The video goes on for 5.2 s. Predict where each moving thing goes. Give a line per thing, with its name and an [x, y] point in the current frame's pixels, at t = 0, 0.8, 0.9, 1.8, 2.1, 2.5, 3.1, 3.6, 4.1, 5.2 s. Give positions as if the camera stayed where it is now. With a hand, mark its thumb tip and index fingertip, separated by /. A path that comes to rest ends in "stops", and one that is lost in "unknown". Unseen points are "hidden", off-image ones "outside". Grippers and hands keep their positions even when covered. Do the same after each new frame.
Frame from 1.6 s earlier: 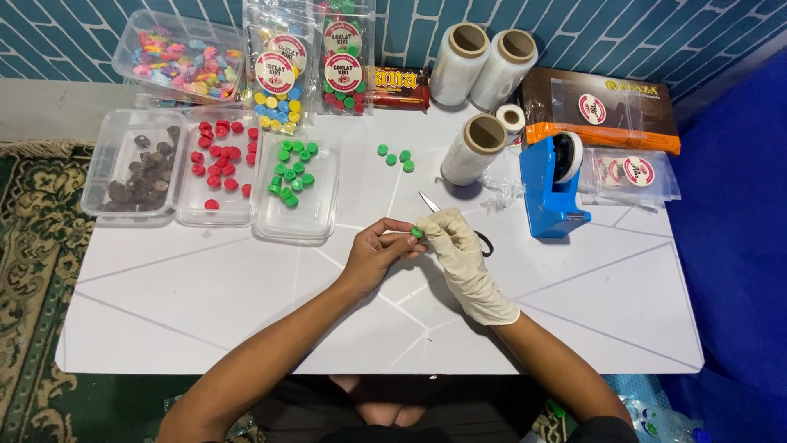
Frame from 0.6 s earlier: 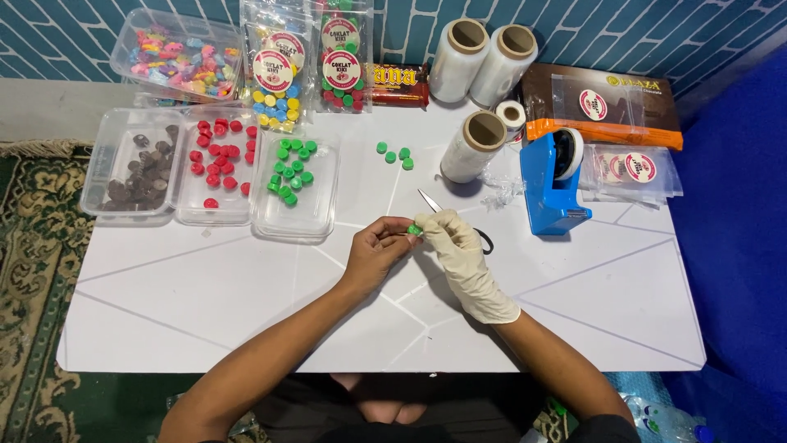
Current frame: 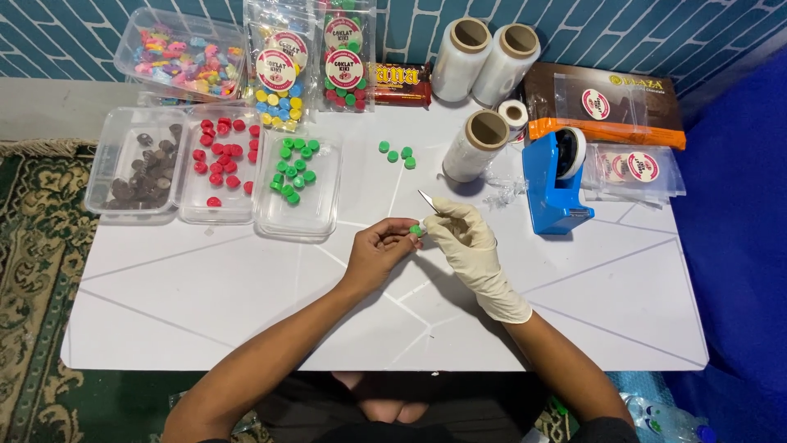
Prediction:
small round green candy: [417, 230] [425, 235] [424, 235] [424, 234] [425, 236] [427, 237] [423, 238] [429, 245] [430, 249] [414, 226]
left hand: [417, 237]/[416, 223] [420, 243]/[420, 226] [420, 242]/[421, 228] [417, 236]/[419, 226] [418, 237]/[420, 229] [421, 240]/[424, 229] [416, 238]/[420, 234] [421, 245]/[425, 240] [424, 247]/[428, 243] [410, 232]/[407, 225]
right hand: [427, 226]/[438, 203] [428, 225]/[435, 203] [433, 223]/[437, 204] [430, 230]/[430, 217] [432, 230]/[433, 216] [432, 230]/[432, 218] [435, 227]/[434, 215] [436, 226]/[431, 222] [434, 234]/[431, 229] [439, 232]/[440, 213]

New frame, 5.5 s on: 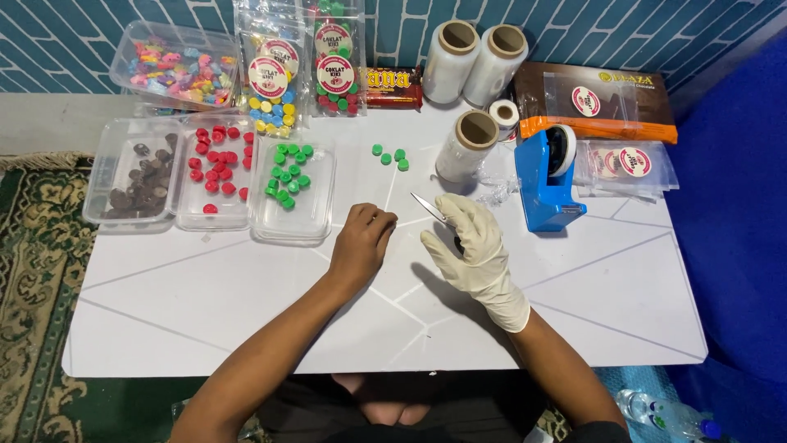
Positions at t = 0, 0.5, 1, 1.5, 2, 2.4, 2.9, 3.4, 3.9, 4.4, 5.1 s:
left hand: [389, 226]/[394, 220] [432, 261]/[431, 252] [483, 308]/[482, 310] [441, 273]/[440, 256] [436, 250]/[441, 261] [445, 260]/[449, 268] [485, 288]/[486, 280] [499, 331]/[501, 333] [404, 265]/[410, 250] [411, 235]/[413, 239] [422, 241]/[424, 236]
right hand: [420, 238]/[436, 200] [413, 213]/[442, 161] [415, 214]/[461, 159] [443, 216]/[444, 182] [426, 227]/[409, 209] [437, 225]/[408, 206] [497, 205]/[439, 182] [511, 245]/[444, 181] [526, 253]/[427, 196] [508, 273]/[408, 211] [505, 257]/[417, 199]

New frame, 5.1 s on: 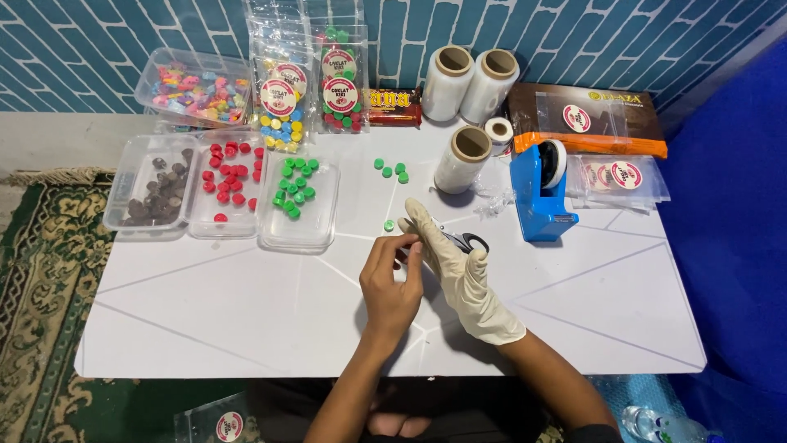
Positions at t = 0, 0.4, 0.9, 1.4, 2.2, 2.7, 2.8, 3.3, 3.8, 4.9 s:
left hand: [416, 244]/[418, 240] [440, 255]/[442, 251] [450, 282]/[453, 286] [420, 243]/[421, 236] [431, 243]/[431, 243] [415, 235]/[416, 231] [408, 231]/[411, 227] [424, 244]/[425, 246] [452, 244]/[453, 238] [411, 221]/[413, 222]
right hand: [491, 257]/[412, 206] [477, 249]/[416, 208] [495, 249]/[423, 210] [431, 313]/[408, 215] [424, 253]/[419, 205] [411, 256]/[420, 201] [405, 260]/[418, 204] [413, 258]/[420, 201] [448, 227]/[441, 187] [437, 247]/[472, 199]

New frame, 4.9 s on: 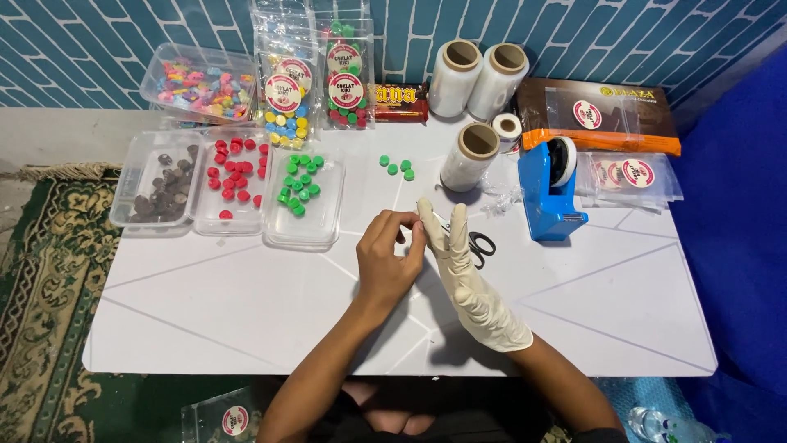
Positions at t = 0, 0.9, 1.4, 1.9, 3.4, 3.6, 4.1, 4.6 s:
left hand: [418, 223]/[420, 224] [459, 249]/[458, 245] [468, 265]/[468, 264] [479, 276]/[474, 272] [531, 404]/[530, 399] [526, 360]/[524, 357] [408, 251]/[403, 233] [397, 226]/[389, 222]
right hand: [444, 249]/[481, 201] [528, 255]/[488, 191] [539, 230]/[490, 181] [559, 231]/[504, 177] [559, 214]/[525, 173] [502, 220]/[490, 250] [476, 201]/[465, 215] [472, 202]/[483, 236]

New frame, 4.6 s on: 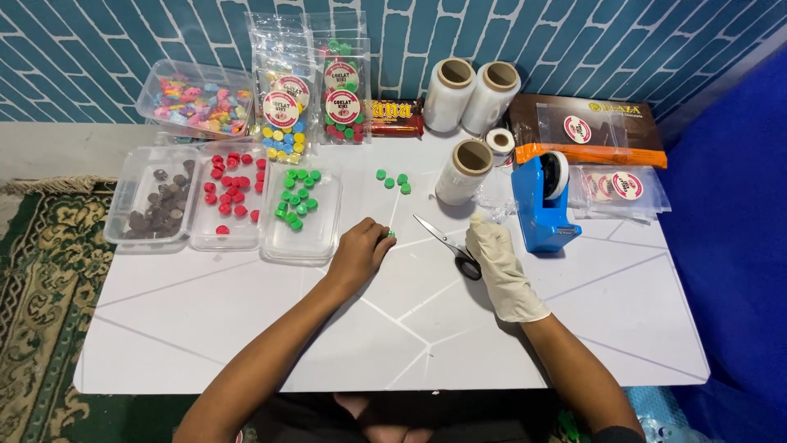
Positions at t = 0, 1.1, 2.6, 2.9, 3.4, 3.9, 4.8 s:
small round green candy: [390, 234] [409, 196] stops
roll of clear plastic wrap: [465, 172] [465, 172] [442, 253] [440, 255] [437, 259] [439, 255] [446, 255]
left hand: [394, 239]/[386, 234] [405, 205]/[403, 191] [414, 255]/[415, 250] [410, 253]/[414, 254] [407, 249]/[410, 249] [399, 245]/[403, 250] [388, 241]/[390, 245]
right hand: [468, 215]/[480, 248] [451, 233]/[474, 254] [430, 250]/[441, 227] [425, 251]/[436, 231] [421, 259]/[432, 237] [422, 262]/[441, 233] [425, 247]/[436, 221]

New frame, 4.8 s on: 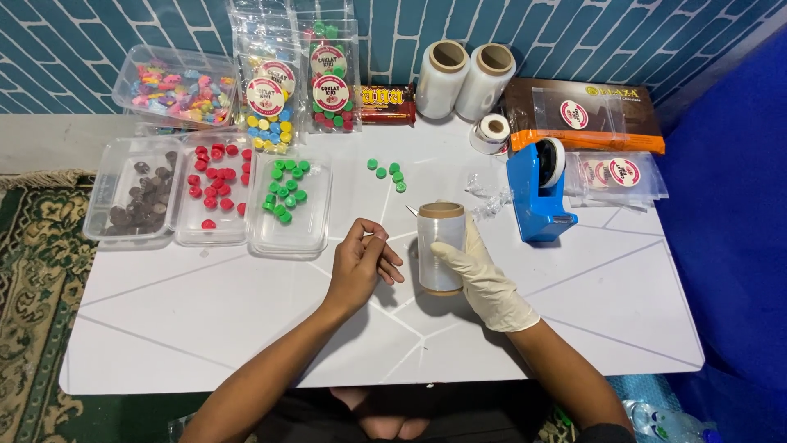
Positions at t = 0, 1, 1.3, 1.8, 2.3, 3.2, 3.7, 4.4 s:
roll of clear plastic wrap: [441, 249] [445, 233] [446, 207] [449, 183] stops
black-handled scissors: [444, 235] [444, 235] [444, 235] [444, 235] [444, 235] [442, 241] [443, 253] [452, 252]
left hand: [381, 234]/[384, 239] [379, 223]/[379, 231] [368, 212]/[370, 217] [380, 198]/[381, 201] stops
right hand: [420, 240]/[431, 212] [445, 221]/[450, 190] [437, 216]/[462, 174] [441, 193]/[472, 157] [443, 198]/[483, 165] [468, 258]/[463, 235] [452, 283]/[446, 250] [451, 258]/[458, 259]

